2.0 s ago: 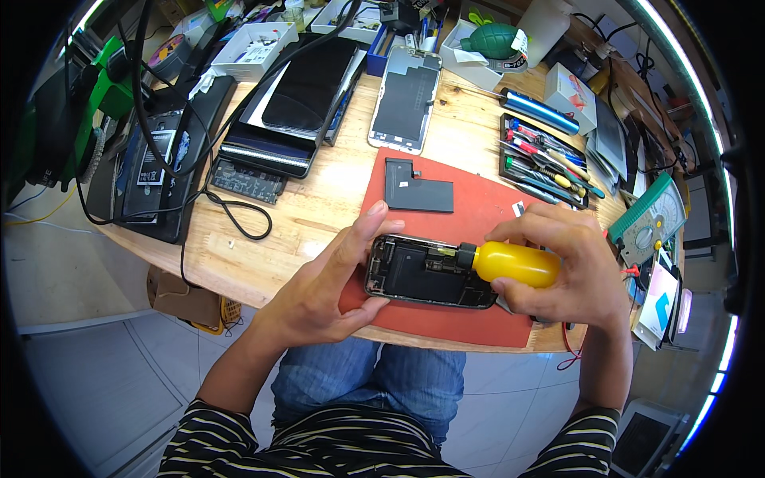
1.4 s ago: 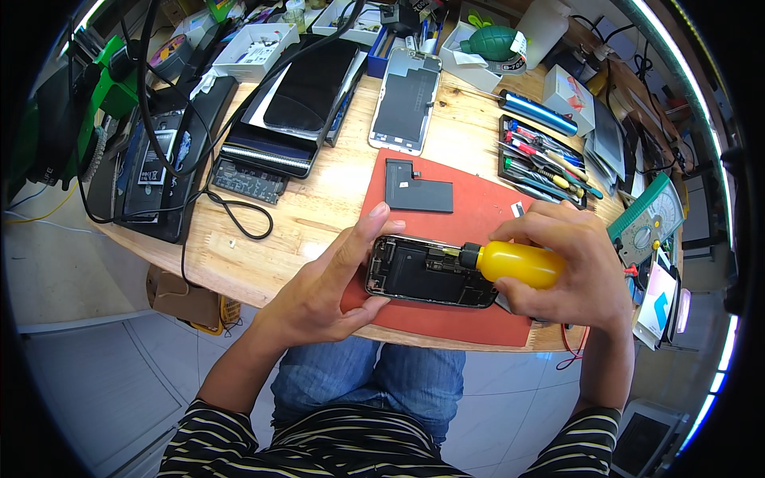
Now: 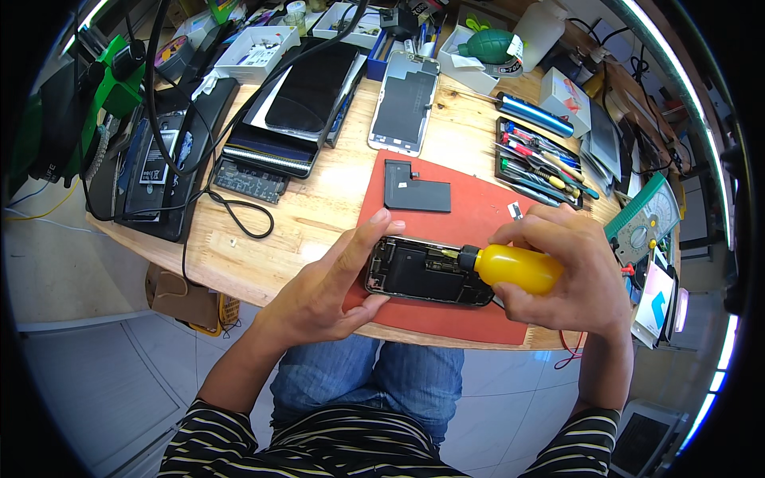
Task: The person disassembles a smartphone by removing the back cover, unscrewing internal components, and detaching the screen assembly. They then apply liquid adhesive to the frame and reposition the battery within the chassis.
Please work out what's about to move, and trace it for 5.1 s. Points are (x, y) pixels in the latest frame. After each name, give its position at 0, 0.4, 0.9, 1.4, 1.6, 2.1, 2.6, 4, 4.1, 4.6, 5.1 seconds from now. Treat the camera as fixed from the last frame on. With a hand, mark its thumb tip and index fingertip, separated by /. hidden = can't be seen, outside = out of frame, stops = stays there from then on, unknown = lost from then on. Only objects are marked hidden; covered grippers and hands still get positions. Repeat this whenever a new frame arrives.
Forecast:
yellow squeeze bottle: (514, 268) (542, 258) (512, 266) (506, 262) (512, 263) (487, 121) (470, 108) stops
thin metal pry card: (506, 296) (506, 296) (506, 296) (506, 296) (506, 296) (506, 296) (506, 296) (468, 299) (469, 298) (461, 300) (462, 298)
left hand: (381, 298)/(380, 205) (382, 296)/(378, 196) (385, 296)/(381, 201) (385, 297)/(381, 202) (386, 298)/(383, 203) (377, 294)/(374, 194) (383, 296)/(380, 197) (379, 300)/(369, 183) stops
right hand: (502, 291)/(503, 249) (534, 283)/(524, 235) (506, 286)/(498, 249) (497, 283)/(492, 247) (504, 286)/(499, 245) (482, 128)/(496, 108) (540, 231)/(551, 214) (470, 306)/(473, 289) stops

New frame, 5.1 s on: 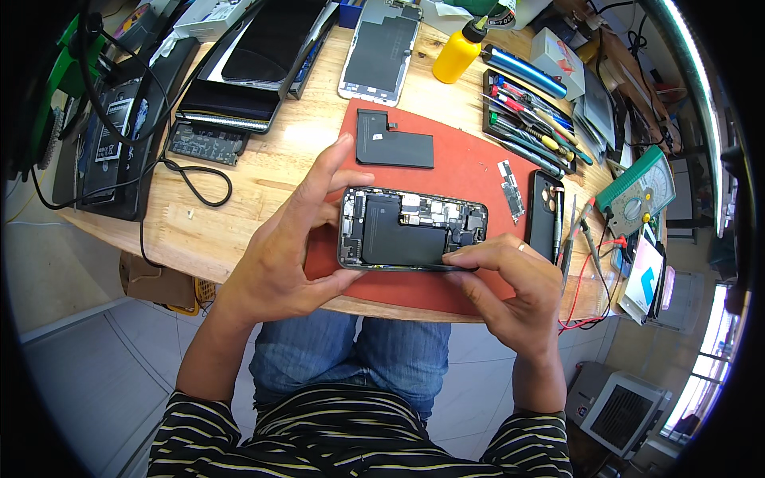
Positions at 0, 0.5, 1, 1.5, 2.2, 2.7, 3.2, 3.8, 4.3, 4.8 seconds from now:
open smartphone chassis: (412, 229) (412, 229) (412, 230) (412, 231) (412, 232) (412, 231) (412, 236) (415, 237) (418, 243) (419, 245)
thin metal pry card: (449, 268) (436, 272) (456, 273) (456, 273) (431, 274) (426, 274) (424, 277) (420, 278) (417, 287) (415, 291)
left hand: (355, 273)/(335, 134) (352, 269)/(339, 134) (350, 268)/(344, 138) (354, 270)/(341, 137) (353, 268)/(344, 139) (356, 271)/(337, 135) (356, 278)/(360, 162) (402, 283)/(399, 167) (410, 308)/(403, 168) (411, 317)/(409, 172)
right hand: (455, 276)/(457, 258) (454, 283)/(446, 266) (463, 285)/(468, 268) (460, 281)/(466, 263) (445, 283)/(446, 267) (451, 286)/(440, 269) (447, 287)/(439, 266) (443, 289)/(436, 271) (434, 306)/(427, 289) (429, 309)/(424, 298)

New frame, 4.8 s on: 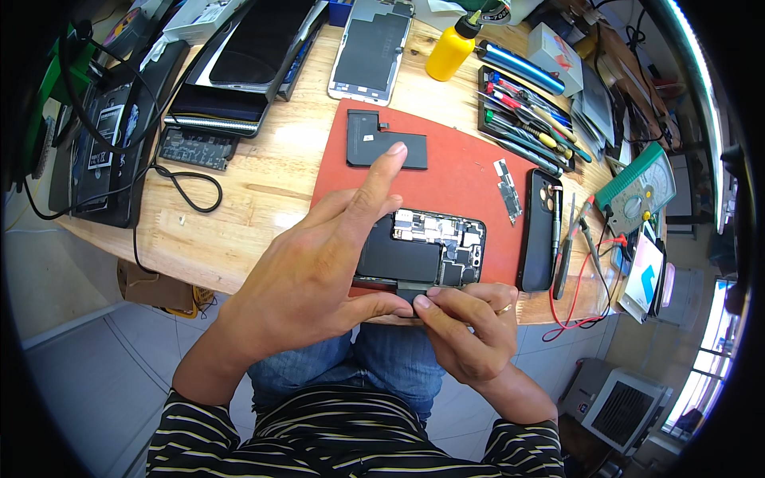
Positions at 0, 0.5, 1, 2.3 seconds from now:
thin metal pry card: (410, 295) (410, 296) (412, 294) (379, 292)
left hand: (405, 322)/(401, 174) (403, 324)/(402, 167) (376, 312)/(392, 179) (378, 331)/(371, 179)
right hand: (425, 312)/(419, 302) (425, 317)/(416, 308) (431, 308)/(425, 292) (402, 313)/(390, 292)

